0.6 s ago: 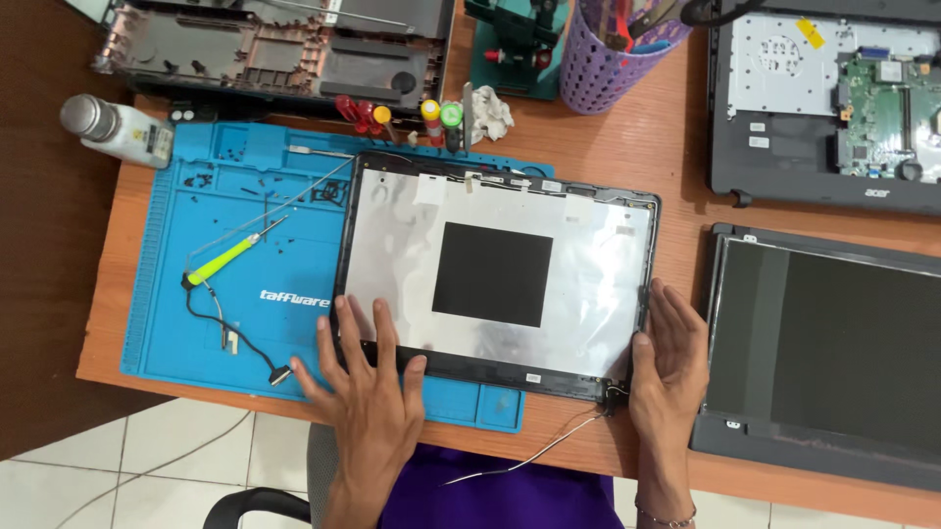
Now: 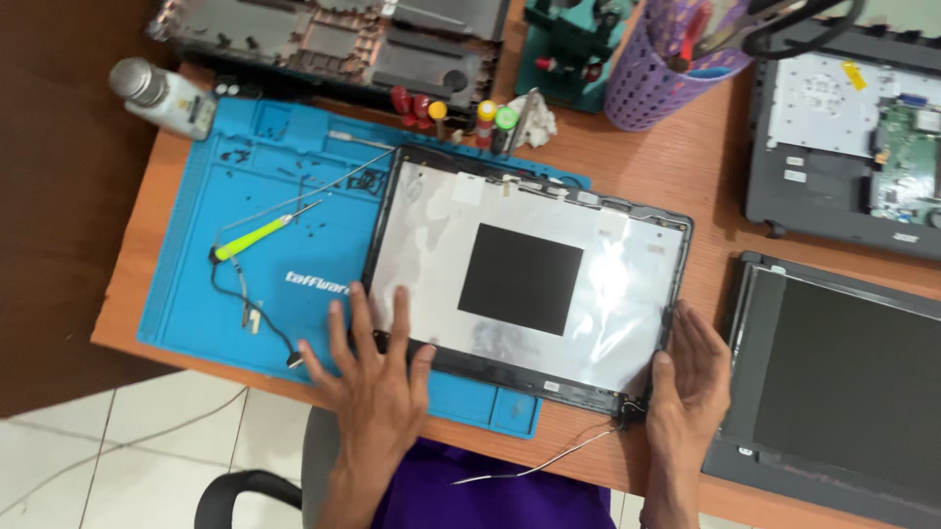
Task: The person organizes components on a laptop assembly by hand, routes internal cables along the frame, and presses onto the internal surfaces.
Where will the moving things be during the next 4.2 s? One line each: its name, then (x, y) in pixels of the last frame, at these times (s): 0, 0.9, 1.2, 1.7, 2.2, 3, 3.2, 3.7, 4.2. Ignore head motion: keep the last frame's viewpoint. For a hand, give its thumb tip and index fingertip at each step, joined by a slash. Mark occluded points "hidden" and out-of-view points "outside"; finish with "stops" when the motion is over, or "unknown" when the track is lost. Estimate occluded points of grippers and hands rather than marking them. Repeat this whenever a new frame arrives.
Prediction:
left hand: (428, 347)/(400, 295) (432, 340)/(421, 285) (494, 339)/(487, 283) (505, 300)/(488, 242) (503, 276)/(488, 216) (462, 245)/(448, 188) (458, 238)/(441, 183) (453, 216)/(413, 164) (546, 265)/(549, 210)

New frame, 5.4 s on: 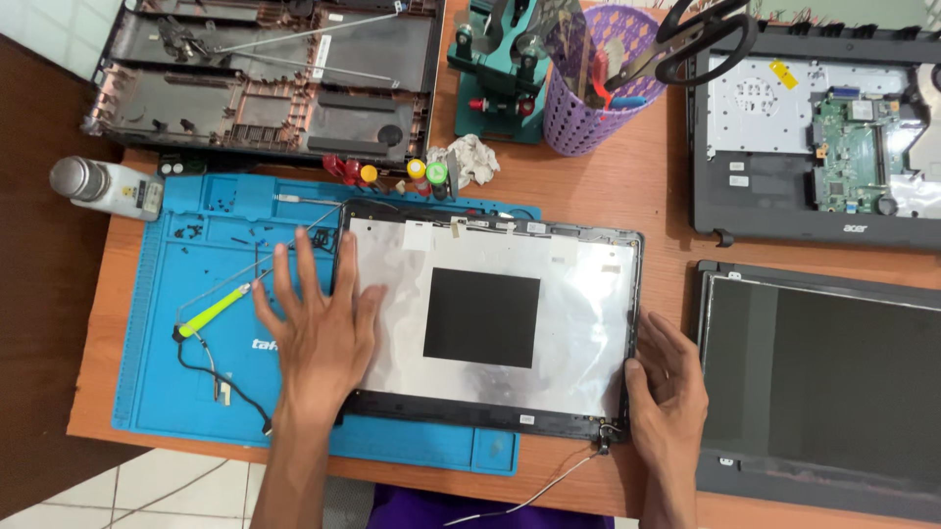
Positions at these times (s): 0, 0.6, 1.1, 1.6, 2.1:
left hand: (377, 296)/(350, 242) (369, 289)/(356, 242) (395, 286)/(391, 264) (596, 419)/(609, 355) (609, 450)/(619, 407)
right hand: (633, 365)/(656, 319) (635, 365)/(659, 319) (635, 362)/(655, 317) (645, 353)/(654, 315) (664, 356)/(662, 316)

